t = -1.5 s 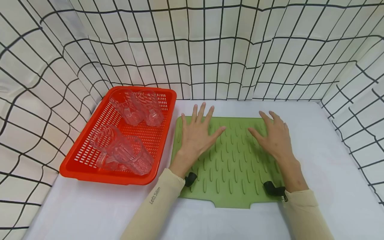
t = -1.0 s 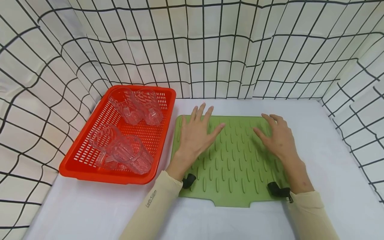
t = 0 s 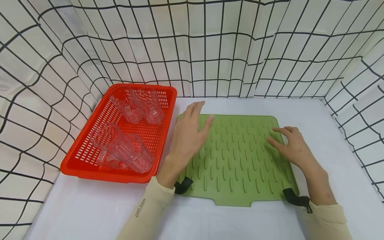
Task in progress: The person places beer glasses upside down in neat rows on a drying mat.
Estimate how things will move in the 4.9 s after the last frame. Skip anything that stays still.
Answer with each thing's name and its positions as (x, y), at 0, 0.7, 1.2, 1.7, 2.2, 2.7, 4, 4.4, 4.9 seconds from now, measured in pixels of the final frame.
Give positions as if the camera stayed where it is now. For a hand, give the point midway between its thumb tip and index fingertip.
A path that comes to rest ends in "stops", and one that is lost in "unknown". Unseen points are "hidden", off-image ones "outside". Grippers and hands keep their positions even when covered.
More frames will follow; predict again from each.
left hand: (201, 109) (193, 106) (186, 103) (174, 103) (162, 105) (156, 108) (134, 118) (131, 121) (129, 127)
right hand: (262, 134) (263, 142) (263, 145) stops

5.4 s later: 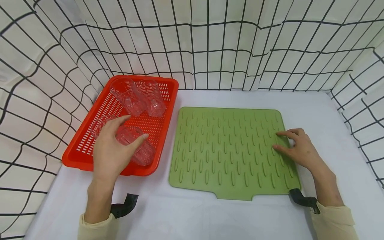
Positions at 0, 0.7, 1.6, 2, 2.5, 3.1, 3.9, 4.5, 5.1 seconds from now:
clear glass beer mug: (135, 146) (135, 145) (139, 132) (140, 122) (146, 114) (153, 112) (167, 112) (179, 113) (192, 112)
left hand: (131, 126) (138, 135) (127, 118) (120, 110) (121, 103) (126, 100) (138, 101) (149, 102) (160, 101)

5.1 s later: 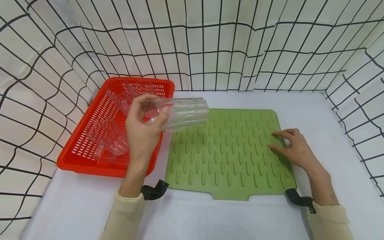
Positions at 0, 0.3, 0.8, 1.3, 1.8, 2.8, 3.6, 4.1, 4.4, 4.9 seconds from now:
clear glass beer mug: (181, 113) (186, 113) (193, 117) (197, 121) (202, 120) (213, 120) (220, 122) (226, 126) (228, 127) (233, 125)
left hand: (155, 103) (160, 103) (168, 106) (173, 110) (177, 108) (187, 109) (193, 110) (199, 111) (203, 114) (206, 114)
right hand: (262, 140) (263, 140) (263, 141) (263, 141) (262, 141) (261, 128) (242, 130) (238, 130) (235, 131) (241, 127)

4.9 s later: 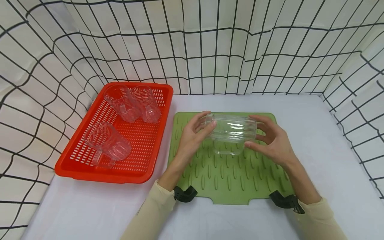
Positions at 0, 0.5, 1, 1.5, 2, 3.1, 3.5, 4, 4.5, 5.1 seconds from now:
clear glass beer mug: (232, 128) (238, 124) (244, 121) (250, 119) (254, 117) (266, 114) (267, 114) (266, 115) stops
left hand: (205, 118) (205, 118) (202, 127) (200, 140) (196, 145) (192, 154) (192, 156) stops
right hand: (240, 131) (247, 126) (254, 121) (257, 118) (260, 114) (263, 105) (263, 104) (259, 105) (255, 105) (253, 104)

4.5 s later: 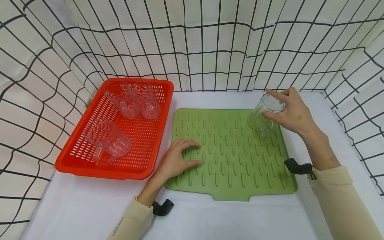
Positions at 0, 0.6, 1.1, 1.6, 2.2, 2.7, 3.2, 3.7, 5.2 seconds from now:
left hand: (193, 154) (193, 154) (194, 155) (194, 155) (194, 155) (194, 156) (193, 155) (193, 155) (193, 141)
right hand: (257, 101) (255, 101) (257, 102) (261, 102) (276, 106) (280, 119) (272, 135) (266, 147) (261, 156)

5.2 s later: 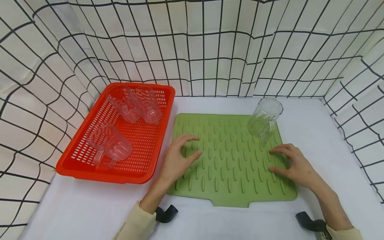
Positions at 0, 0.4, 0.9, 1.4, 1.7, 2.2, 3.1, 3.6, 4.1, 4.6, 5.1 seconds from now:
left hand: (193, 145) (194, 138) (185, 126) (172, 119) (164, 114) (152, 110) (133, 106) (123, 105) (115, 105) (108, 106) (102, 107)

